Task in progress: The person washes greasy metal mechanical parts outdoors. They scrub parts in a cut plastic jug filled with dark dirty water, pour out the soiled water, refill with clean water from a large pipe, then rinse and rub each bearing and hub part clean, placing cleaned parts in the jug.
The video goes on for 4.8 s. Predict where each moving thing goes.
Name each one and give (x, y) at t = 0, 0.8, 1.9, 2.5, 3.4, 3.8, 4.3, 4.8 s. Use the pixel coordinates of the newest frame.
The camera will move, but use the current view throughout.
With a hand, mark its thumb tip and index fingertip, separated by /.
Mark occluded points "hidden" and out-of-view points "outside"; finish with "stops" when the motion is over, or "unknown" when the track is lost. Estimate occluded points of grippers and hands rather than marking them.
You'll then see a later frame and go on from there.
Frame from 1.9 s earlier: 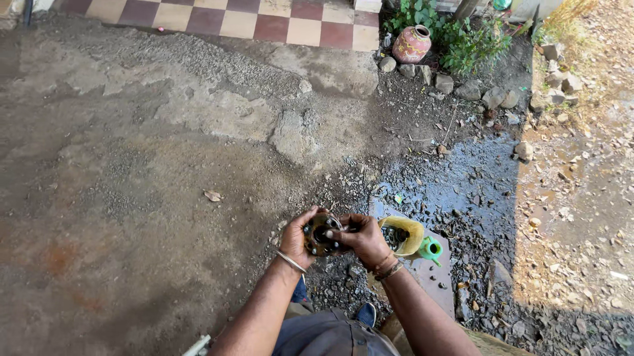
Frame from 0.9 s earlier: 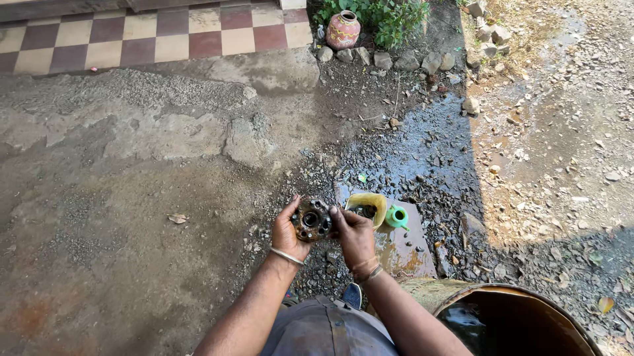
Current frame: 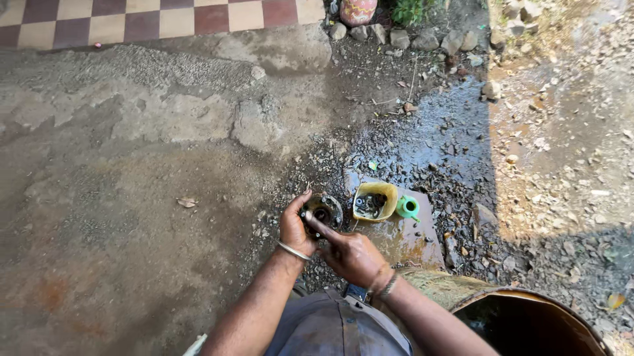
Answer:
dark flanged metal hub: (322, 215) (350, 219) (350, 215) (340, 211) (346, 239) (340, 230) (359, 238) (378, 235)
left hand: (306, 191)/(312, 193) (329, 200)/(346, 201) (323, 193)/(350, 204) (313, 194)/(332, 190) (360, 243)/(353, 220) (347, 220)/(345, 211) (362, 225)/(362, 214) (385, 218)/(381, 213)
right hand: (323, 251)/(308, 219) (346, 213)/(352, 200) (347, 232)/(351, 209) (340, 242)/(331, 221) (348, 266)/(344, 261) (340, 242)/(348, 234) (354, 253)/(356, 255) (384, 246)/(393, 234)

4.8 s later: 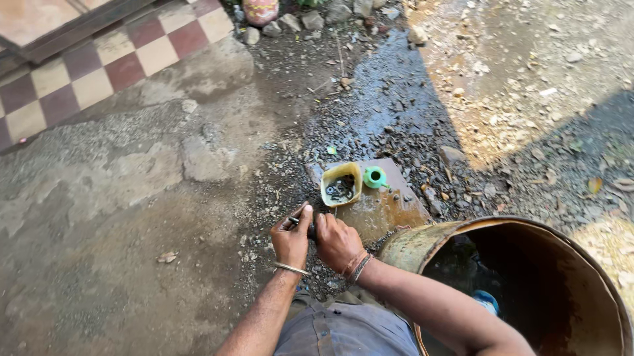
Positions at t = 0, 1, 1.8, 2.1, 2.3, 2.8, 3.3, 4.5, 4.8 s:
dark flanged metal hub: (309, 227) (470, 227) (542, 242) (522, 249) (515, 244) (489, 237) (467, 234) (462, 233) (486, 250)
left hand: (308, 209)/(307, 205) (467, 201)/(481, 221) (539, 232)/(531, 228) (537, 251)/(538, 237) (534, 256)/(540, 242) (494, 229)/(490, 220) (467, 220)/(466, 217) (458, 210)/(463, 225) (485, 229)/(481, 238)
right hand: (320, 235)/(322, 221) (455, 297)/(449, 294) (548, 254)/(567, 258) (507, 251)/(500, 246) (507, 261)/(490, 253) (481, 261)/(482, 260) (462, 261)/(466, 253) (493, 266)/(484, 258) (495, 277)/(494, 262)

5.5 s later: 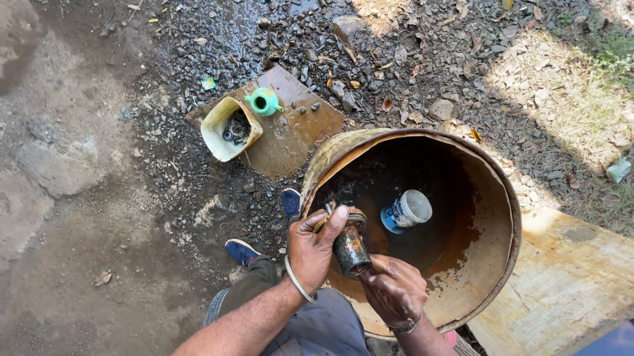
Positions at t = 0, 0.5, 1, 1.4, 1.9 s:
dark flanged metal hub: (348, 242) (328, 243) (303, 250) (288, 261) (247, 266)
left hand: (343, 213)/(353, 215) (312, 208)/(330, 218) (285, 217)/(307, 224) (266, 227)/(291, 243) (222, 252)/(247, 256)
right hand: (358, 266)/(372, 275) (342, 271)/(369, 263) (289, 293)/(302, 219) (275, 292)/(268, 244) (233, 291)/(234, 256)

